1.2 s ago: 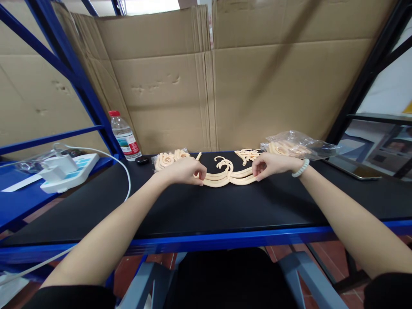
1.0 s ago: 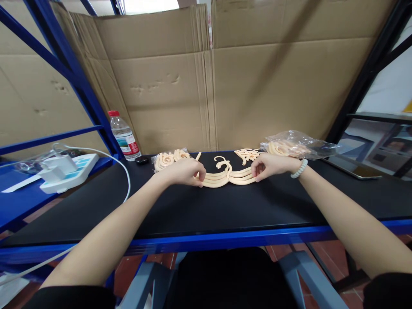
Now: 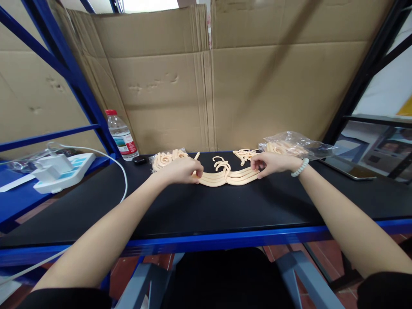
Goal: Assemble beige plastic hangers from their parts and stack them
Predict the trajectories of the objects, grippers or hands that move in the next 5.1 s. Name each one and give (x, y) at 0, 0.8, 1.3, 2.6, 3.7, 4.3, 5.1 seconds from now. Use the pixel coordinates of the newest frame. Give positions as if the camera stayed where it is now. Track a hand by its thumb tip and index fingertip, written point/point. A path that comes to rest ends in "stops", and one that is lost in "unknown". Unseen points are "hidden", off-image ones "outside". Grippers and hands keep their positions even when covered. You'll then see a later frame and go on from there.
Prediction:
beige plastic hanger arm: (197, 156) (197, 156) (197, 156) (201, 155) (207, 144) (204, 158) (206, 158)
beige plastic hanger hook: hidden hidden hidden hidden (236, 141) (234, 150) (236, 149)
left hand: (198, 180)/(197, 179) (200, 184)/(207, 173) (199, 185)/(207, 174) (204, 163)/(200, 163) (214, 154)/(211, 156) (222, 167)/(216, 162) (223, 166)/(216, 163)
right hand: (259, 178)/(255, 172) (256, 176)/(247, 170) (258, 177)/(248, 171) (224, 162)/(225, 159) (231, 151)/(233, 149) (230, 163)/(228, 163) (230, 163)/(232, 162)

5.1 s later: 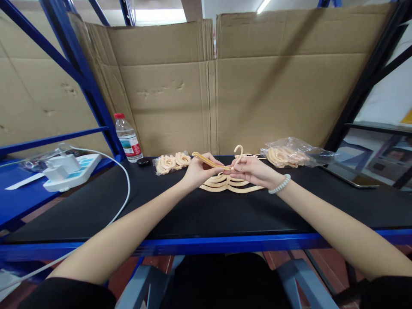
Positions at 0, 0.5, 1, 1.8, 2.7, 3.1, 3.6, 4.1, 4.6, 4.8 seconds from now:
beige plastic hanger arm: (209, 161) (209, 161) (208, 161) (211, 161) (206, 155) (202, 158) (202, 156) (198, 163) stops
beige plastic hanger hook: (238, 154) (238, 154) (238, 152) (238, 155) (234, 154) (214, 157) (239, 163) (234, 158) (231, 151) (222, 146)
left hand: (225, 169)/(218, 167) (225, 169)/(219, 167) (225, 167)/(218, 166) (228, 171)/(221, 168) (224, 165)/(216, 162) (226, 168)/(215, 167) (223, 166)/(219, 165) (225, 167)/(211, 169) (221, 163)/(206, 166) (220, 162)/(207, 165)
right hand: (232, 167)/(234, 166) (232, 167)/(234, 166) (233, 164)/(234, 165) (229, 166)/(233, 167) (231, 161)/(230, 164) (243, 150)/(240, 149) (243, 165)/(242, 170) (243, 167)/(242, 168) (248, 165)/(247, 167) (245, 157)/(247, 159)

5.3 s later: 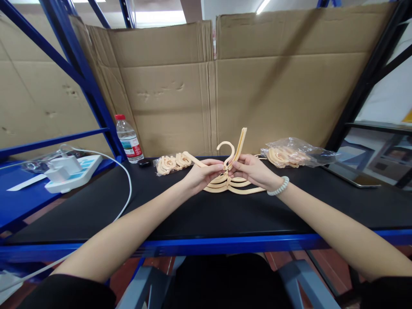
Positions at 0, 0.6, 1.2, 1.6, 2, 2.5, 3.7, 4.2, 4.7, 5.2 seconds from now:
stack of beige plastic hangers: (228, 186) (228, 186) (228, 186) (228, 186) (228, 186) (228, 186) (228, 186) (229, 184) (228, 177) (229, 176)
beige plastic hanger arm: (200, 164) (201, 164) (201, 163) (202, 167) (204, 168) (201, 164) (210, 191) hidden hidden hidden
beige plastic hanger hook: (227, 150) (226, 152) (226, 154) (220, 157) (221, 157) (219, 155) (225, 175) hidden hidden hidden
beige plastic hanger arm: (239, 148) (238, 149) (238, 150) (241, 149) (239, 149) (245, 158) (244, 193) (246, 196) hidden hidden
left hand: (224, 167)/(223, 165) (221, 171)/(221, 168) (222, 173)/(222, 170) (227, 173)/(222, 170) (228, 173)/(222, 172) (225, 172)/(220, 170) (200, 190)/(198, 188) (230, 199)/(222, 175) (228, 182)/(222, 172) (229, 182)/(222, 171)
right hand: (231, 162)/(228, 163) (230, 166)/(226, 165) (229, 168)/(226, 167) (229, 165)/(230, 165) (227, 166)/(231, 168) (238, 164)/(239, 162) (254, 196)/(257, 190) (247, 198)/(241, 181) (242, 180)/(240, 175) (246, 180)/(242, 175)

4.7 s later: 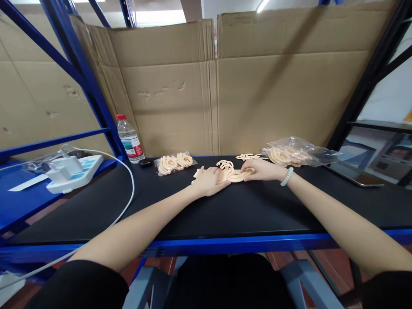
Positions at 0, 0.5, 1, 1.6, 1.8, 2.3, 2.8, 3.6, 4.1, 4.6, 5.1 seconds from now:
left hand: (230, 181)/(223, 171) (231, 182)/(223, 170) (231, 182)/(225, 169) (205, 158)/(203, 158) (203, 157)/(203, 158) (199, 154)/(201, 156) (220, 187)/(218, 166) (219, 185)/(218, 168) (211, 182)/(214, 167) (203, 168)/(205, 167) (206, 172)/(209, 172)
right hand: (244, 179)/(242, 175) (248, 179)/(244, 174) (251, 180)/(246, 175) (254, 156)/(251, 159) (254, 157)/(250, 160) (257, 153)/(252, 157) (246, 186)/(240, 167) (248, 188)/(242, 174) (251, 178)/(245, 167) (263, 154)/(261, 155) (264, 156)/(262, 159)

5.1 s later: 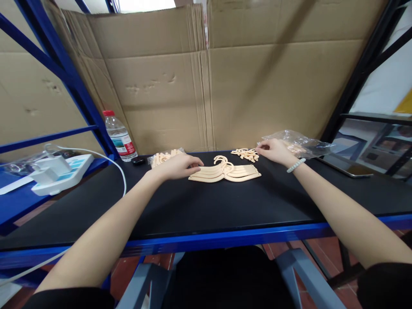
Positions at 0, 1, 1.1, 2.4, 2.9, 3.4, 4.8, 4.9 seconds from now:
stack of beige plastic hangers: (225, 173) (225, 173) (225, 173) (215, 161) stops
left hand: (200, 169)/(203, 169) (204, 174)/(205, 172) (210, 173)/(210, 170) (215, 165)/(211, 157) (211, 170)/(210, 166) (212, 167)/(211, 169) (218, 163)/(208, 160) (219, 164)/(210, 157)
right hand: (258, 150)/(256, 153) (257, 153)/(255, 155) (255, 153)/(253, 155) (220, 157)/(221, 155) (239, 154)/(238, 155) (239, 154)/(240, 155) (227, 176)/(229, 176) (228, 173)/(232, 175)

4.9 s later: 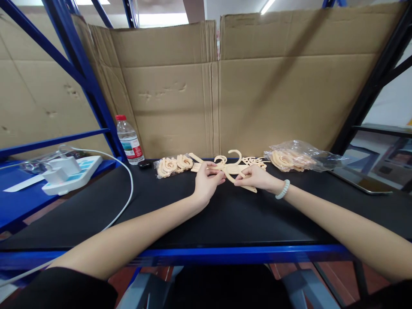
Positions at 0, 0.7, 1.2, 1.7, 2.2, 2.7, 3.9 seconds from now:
beige plastic hanger arm: (202, 162) (196, 171) (194, 171) (191, 169) (191, 169) (189, 174) (192, 172)
beige plastic hanger hook: (235, 157) (221, 155) (214, 155) (215, 159) (216, 159) (213, 156) (219, 160)
beige plastic hanger arm: (241, 183) (238, 178) (234, 176) (235, 178) stops
small beige plastic hanger clip: hidden (252, 158) (261, 167) (258, 172) (257, 174) (256, 169) (257, 170)
left hand: (226, 172)/(217, 165) (235, 177)/(232, 174) (232, 178)/(227, 173) (232, 179)/(226, 175) (231, 180)/(227, 177) (229, 178)/(225, 176) (234, 179)/(231, 177)
right hand: (235, 182)/(239, 184) (249, 164)/(245, 170) (257, 174)/(263, 174) (252, 179)/(249, 177) (251, 179)/(249, 178) (252, 170)/(252, 173) (252, 181)/(258, 179)

